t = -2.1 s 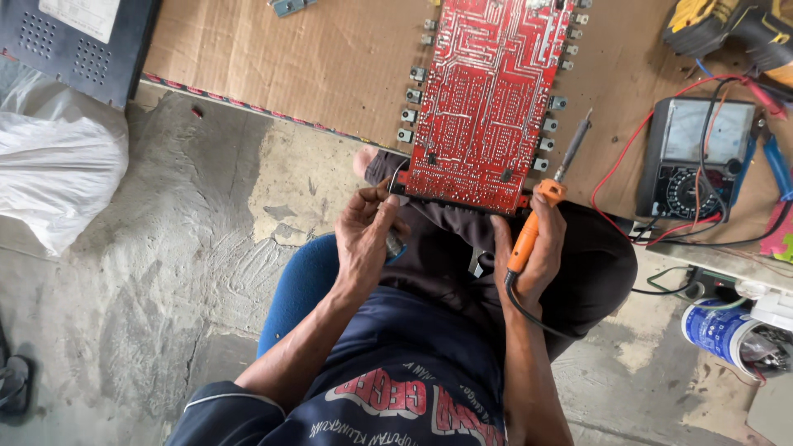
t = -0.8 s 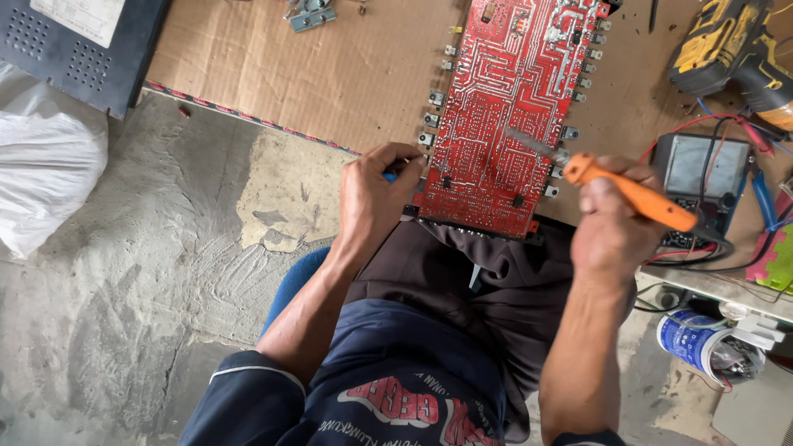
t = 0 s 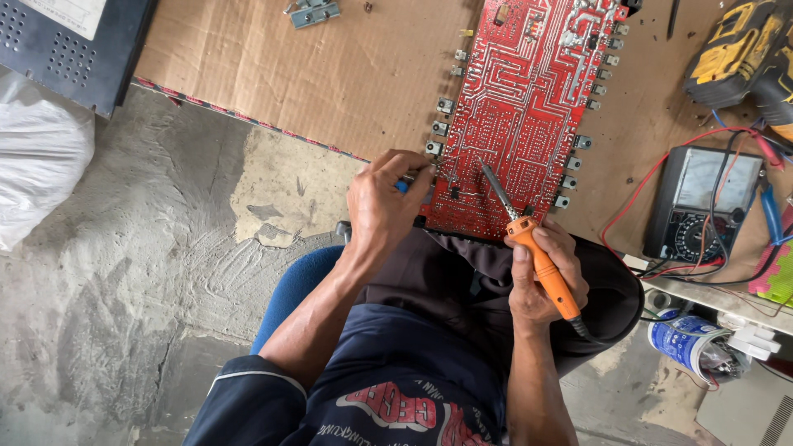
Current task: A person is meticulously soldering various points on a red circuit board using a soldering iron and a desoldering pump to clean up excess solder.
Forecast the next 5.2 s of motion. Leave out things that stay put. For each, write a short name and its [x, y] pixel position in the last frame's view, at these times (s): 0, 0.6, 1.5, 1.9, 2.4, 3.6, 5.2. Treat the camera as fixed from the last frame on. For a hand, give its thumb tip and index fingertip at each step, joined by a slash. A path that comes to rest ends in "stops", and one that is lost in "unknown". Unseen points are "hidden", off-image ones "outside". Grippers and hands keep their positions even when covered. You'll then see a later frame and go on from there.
orange soldering iron: [530, 244] [530, 238] [527, 236] [524, 236] [533, 237] [567, 235] outside
blue spool of solder wire: [404, 185] [409, 186] [411, 188] [410, 188] [414, 187] [409, 198] [373, 298]
left hand: [433, 170]/[429, 165] [436, 168]/[433, 166] [439, 168]/[433, 167] [435, 167]/[432, 165] [438, 165]/[434, 164] [435, 181]/[432, 176] [385, 257]/[385, 254]
right hand: [519, 243]/[536, 230] [519, 238]/[539, 224] [518, 237]/[537, 225] [515, 238]/[532, 225] [526, 237]/[544, 224] [554, 242]/[580, 227] outside

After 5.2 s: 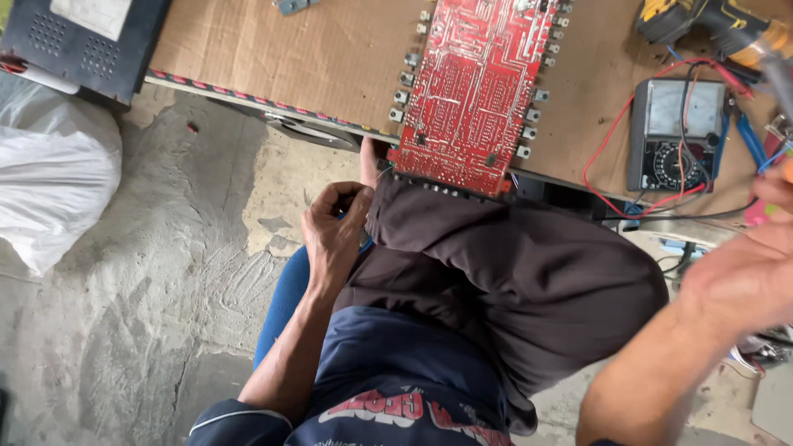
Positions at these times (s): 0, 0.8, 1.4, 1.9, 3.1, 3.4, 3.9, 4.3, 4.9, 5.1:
orange soldering iron: [786, 155] [633, 145] [590, 199] [582, 214] [580, 212] [571, 216] [566, 217] [563, 219] stops
blue spool of solder wire: [359, 235] [349, 122] [413, 192] [423, 180] [446, 186] hidden hidden hidden hidden hidden
left hand: [367, 194]/[368, 195] [369, 82]/[366, 80] [436, 180]/[434, 173] [444, 161]/[441, 158] [469, 169]/[464, 165] [482, 164]/[478, 162] stops
right hand: outside/[767, 181] [644, 161]/[650, 143] [590, 203]/[602, 194] [585, 218]/[596, 206] [583, 214]/[591, 209] [583, 221]/[587, 214] [580, 225]/[584, 218] [579, 225]/[583, 218] stops

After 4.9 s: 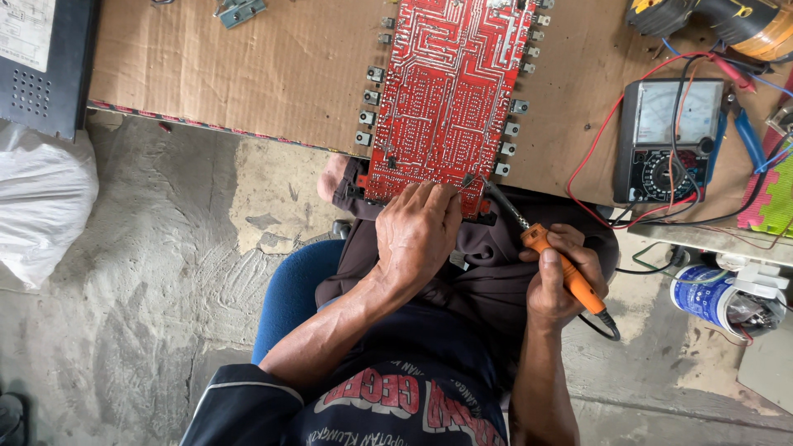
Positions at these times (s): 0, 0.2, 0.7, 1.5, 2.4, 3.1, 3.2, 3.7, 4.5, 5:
orange soldering iron: [543, 245] [543, 246] [538, 236] [521, 211] [541, 215] [571, 167] [565, 167] [561, 165] stops
blue spool of solder wire: hidden hidden [455, 261] [383, 235] [436, 261] [436, 186] [437, 176] [437, 129] hidden hidden
left hand: [454, 198]/[452, 198] [454, 198]/[451, 197] [487, 251]/[487, 241] [404, 218]/[405, 211] [478, 246]/[481, 231] [455, 113]/[452, 111] [456, 110]/[453, 107] stops
right hand: [559, 255]/[562, 244] [559, 255]/[562, 244] [515, 249]/[532, 230] [474, 227]/[511, 203] [512, 223]/[534, 213] [579, 164]/[591, 155] [575, 164]/[585, 156] [563, 164]/[569, 158] [560, 163]/[568, 155] [557, 161]/[565, 151]

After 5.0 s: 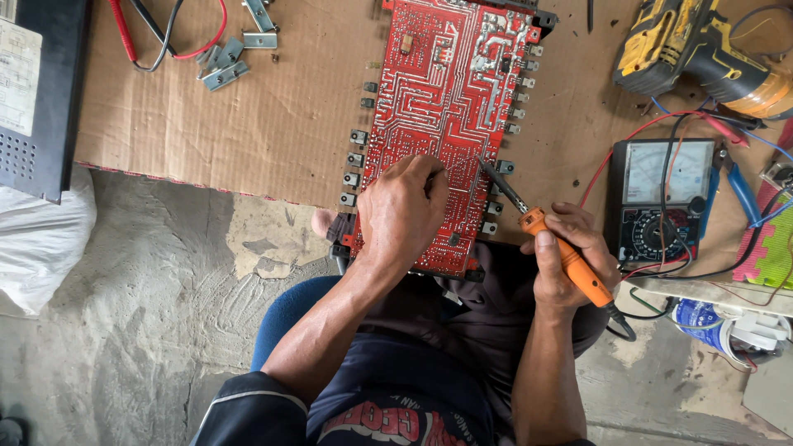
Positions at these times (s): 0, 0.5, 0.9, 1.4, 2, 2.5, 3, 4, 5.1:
orange soldering iron: [544, 233] [543, 234] [548, 233] [544, 230] [549, 227] [563, 212] [578, 244] [616, 62] [585, 49]
blue spool of solder wire: hidden hidden hidden hidden hidden [374, 197] [355, 143] [317, 27] [331, 37]
left hand: [443, 177]/[438, 175] [440, 177]/[437, 173] [440, 177]/[436, 174] [442, 174]/[439, 173] [441, 175]/[438, 172] [408, 183]/[408, 177] [466, 248]/[468, 234] outside/[338, 2] outside
right hand: [540, 234]/[548, 222] [542, 236]/[549, 224] [549, 238]/[558, 228] [543, 233]/[554, 223] [554, 232]/[564, 221] [530, 224]/[554, 206] [546, 235]/[558, 231] [606, 55]/[616, 35] [527, 87]/[572, 49]

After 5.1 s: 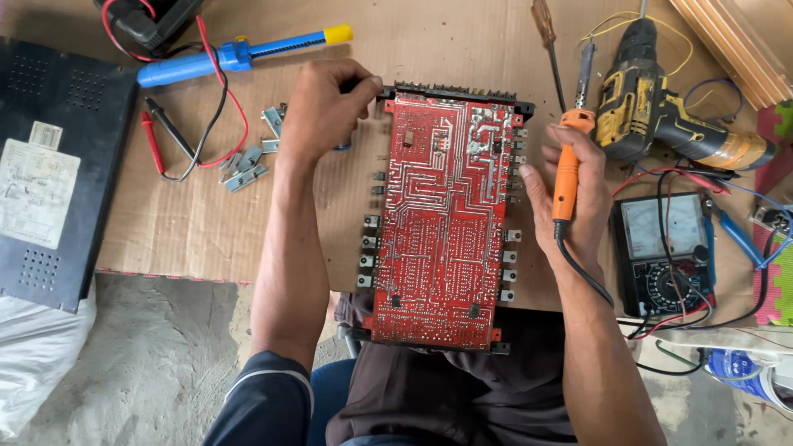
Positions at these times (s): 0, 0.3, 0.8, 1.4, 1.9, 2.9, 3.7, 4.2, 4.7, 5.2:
red circuit board: [444, 214] [442, 218] [441, 219] [441, 219] [441, 219] [466, 242] [488, 276] [470, 294] [455, 265] [463, 259]
orange soldering iron: [574, 136] [548, 156] outside outside hidden hidden outside hidden hidden hidden
blue spool of solder wire: [341, 139] [343, 133] [344, 126] [342, 126] [339, 153] [319, 143] stops
left hand: [376, 81]/[379, 98] [365, 79]/[366, 88] [375, 119]/[371, 111] [370, 113]/[366, 116] [337, 172]/[322, 151] [407, 220]/[407, 223] [426, 293]/[424, 297] [425, 368]/[427, 371] [425, 341]/[431, 342] [433, 330]/[439, 324]
right hand: [525, 167]/[560, 135] [510, 184]/[535, 150] outside outside outside [517, 227]/[522, 224] [555, 230]/[556, 226] [484, 230]/[497, 240] [453, 192]/[455, 191] [564, 194]/[559, 179]

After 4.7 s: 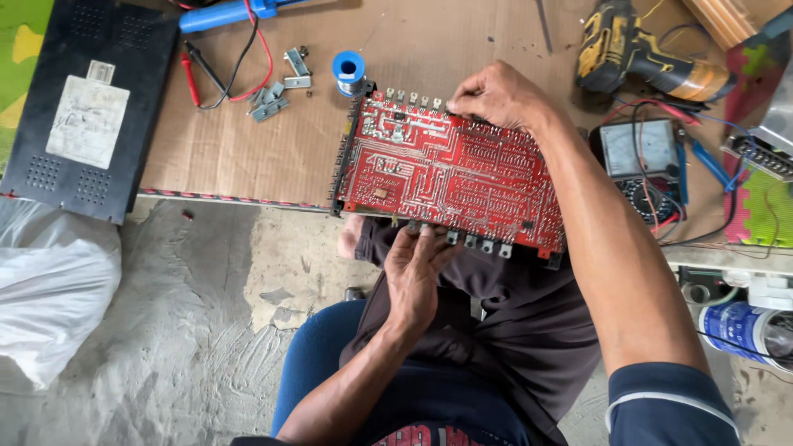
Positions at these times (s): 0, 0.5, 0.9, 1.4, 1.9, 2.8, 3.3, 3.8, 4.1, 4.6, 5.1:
red circuit board: [452, 173] [459, 162] [461, 159] [436, 143] stops
black analog multimeter: [642, 167] [642, 167] [642, 167] [642, 167] [657, 157] [653, 161] [639, 161] stops
left hand: [425, 231]/[431, 234] [432, 223]/[438, 222] [428, 212]/[427, 204] [403, 193]/[401, 185] [410, 199]/[409, 197] [403, 251]/[409, 247] [374, 258]/[381, 253] [364, 263]/[370, 260] [364, 263]/[370, 259] [349, 262]/[358, 257] [298, 222]/[300, 213]
right hand: [451, 110]/[452, 112] [541, 84]/[537, 73] [568, 213]/[577, 215] [550, 190]/[555, 180] [627, 169]/[673, 144] [574, 161]/[566, 155] [578, 161]/[570, 153] [577, 170]/[558, 156] [580, 173]/[571, 156] [561, 56]/[555, 57] [586, 79]/[569, 75]

